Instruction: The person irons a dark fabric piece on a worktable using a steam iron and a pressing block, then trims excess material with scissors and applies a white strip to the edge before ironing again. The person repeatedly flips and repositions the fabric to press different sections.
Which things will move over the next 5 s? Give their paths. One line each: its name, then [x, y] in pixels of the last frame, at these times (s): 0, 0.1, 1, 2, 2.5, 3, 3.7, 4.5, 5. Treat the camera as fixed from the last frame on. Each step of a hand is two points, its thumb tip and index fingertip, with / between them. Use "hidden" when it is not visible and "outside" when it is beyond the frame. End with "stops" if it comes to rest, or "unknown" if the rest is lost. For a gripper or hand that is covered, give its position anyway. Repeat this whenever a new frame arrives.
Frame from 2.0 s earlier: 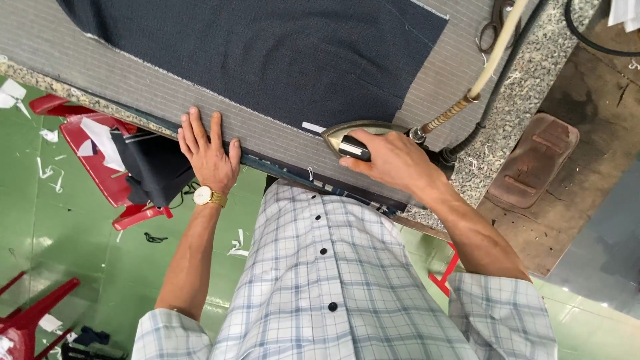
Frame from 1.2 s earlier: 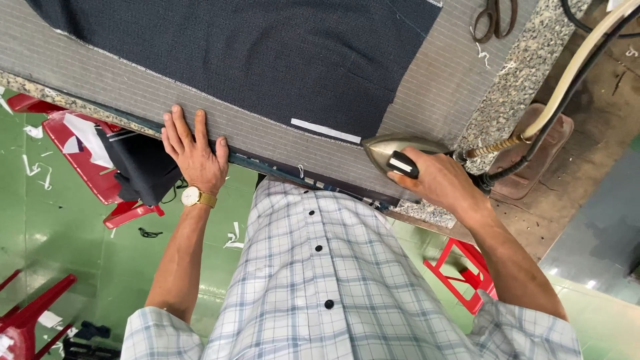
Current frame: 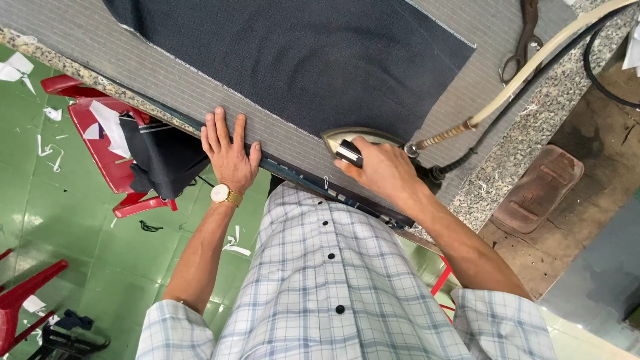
steam iron: [375, 153] [364, 148] [405, 164] [324, 119] [226, 27] [300, 83] [391, 162] [404, 167] [383, 153]
left hand: [261, 142]/[243, 116] [261, 141]/[243, 114] [259, 137]/[241, 110] [228, 93]/[212, 63] [163, 70]/[159, 50] [193, 99]/[189, 84] [230, 103]/[216, 90] [211, 69]/[206, 56] [213, 24]/[202, 2]
right hand: [342, 163]/[352, 149] [329, 159]/[340, 146] [370, 172]/[380, 163] [275, 123]/[293, 111] [160, 17]/[192, 18] [246, 86]/[264, 86] [338, 166]/[353, 152] [363, 168]/[375, 173] [348, 149]/[361, 144]

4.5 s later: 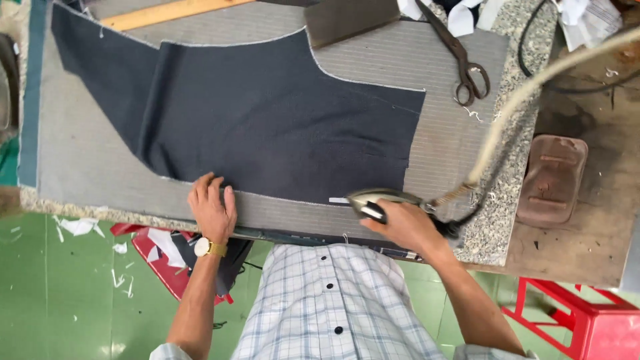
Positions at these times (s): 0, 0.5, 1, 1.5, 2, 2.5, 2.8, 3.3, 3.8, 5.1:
steam iron: [398, 210] [377, 203] [225, 116] [211, 72] [229, 176] [350, 206] [429, 211] [380, 203] [338, 202] [426, 209]
dark rectangular pressing block: [352, 19] [352, 19] [352, 19] [352, 19] [352, 19] [352, 19] [352, 19] [352, 19] [352, 19] [305, 179]
left hand: [229, 187]/[223, 180] [222, 157]/[211, 146] [220, 168]/[205, 152] [207, 167]/[198, 155] [137, 161]/[132, 151] [232, 166]/[231, 159] [243, 165]/[239, 159] [244, 168]/[239, 161] [279, 105]/[267, 92] [293, 200]/[296, 159]
right hand: [363, 223]/[378, 222] [347, 211]/[358, 202] [170, 121]/[201, 110] [161, 62]/[183, 62] [176, 193]/[197, 182] [304, 221]/[319, 210] [391, 223]/[401, 219] [337, 227]/[346, 213] [298, 229]/[310, 215] [386, 219]/[398, 215]

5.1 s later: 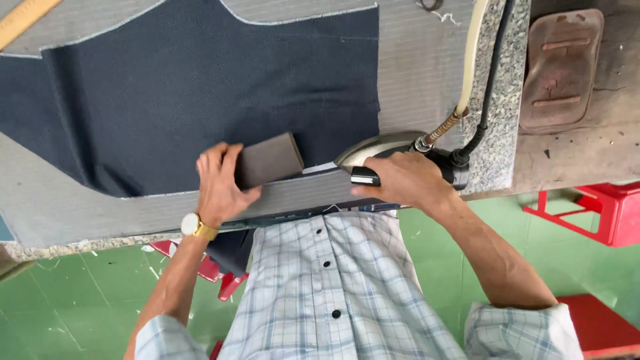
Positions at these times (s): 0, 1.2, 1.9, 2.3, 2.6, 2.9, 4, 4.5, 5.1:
steam iron: [400, 164] [591, 73] [568, 79] [334, 57] [213, 22] [269, 37] [460, 159] [306, 173] [376, 170]
dark rectangular pressing block: [266, 161] [347, 165] [335, 167] [335, 167] [335, 167] [335, 167] [334, 165] [141, 195] [270, 178]
left hand: [258, 190]/[242, 147] [338, 188]/[332, 145] [208, 116]/[176, 93] [182, 78]/[147, 54] [174, 79]/[142, 52] [174, 79]/[144, 53] [323, 190]/[316, 149] [178, 215]/[127, 207] [265, 205]/[243, 171]
right hand: [357, 189]/[372, 177] [602, 22]/[610, 51] [554, 45]/[571, 57] [283, 59]/[306, 45] [145, 34]/[179, 23] [213, 43]/[247, 37] [424, 165]/[452, 168] [259, 206]/[278, 191] [335, 197]/[348, 187]

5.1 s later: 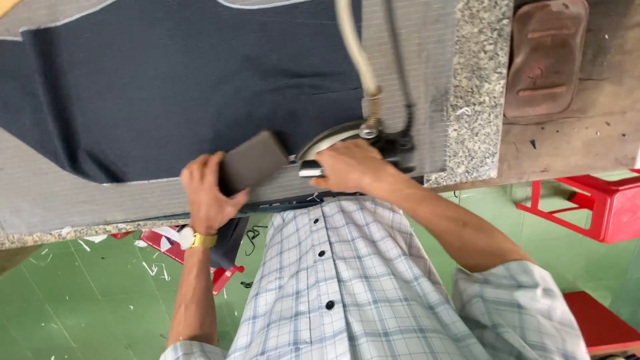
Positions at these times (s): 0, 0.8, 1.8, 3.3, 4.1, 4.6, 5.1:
steam iron: [355, 155] [568, 103] [547, 62] stops
dark fabric piece: [185, 85] [185, 85] [185, 85] [162, 113] [177, 116] [233, 172] [285, 251]
dark rectangular pressing block: [250, 163] [325, 156] outside stops
left hand: [244, 190]/[220, 153] [319, 180]/[315, 137] [315, 130]/[303, 115] [113, 119]/[108, 110] [249, 103]/[230, 84] [278, 226]/[283, 223] outside
right hand: [311, 180]/[327, 171] [559, 66]/[572, 99] [385, 130]/[386, 129] [351, 66]/[366, 42] [353, 180]/[346, 173] [322, 192]/[311, 183] [297, 286]/[309, 272]

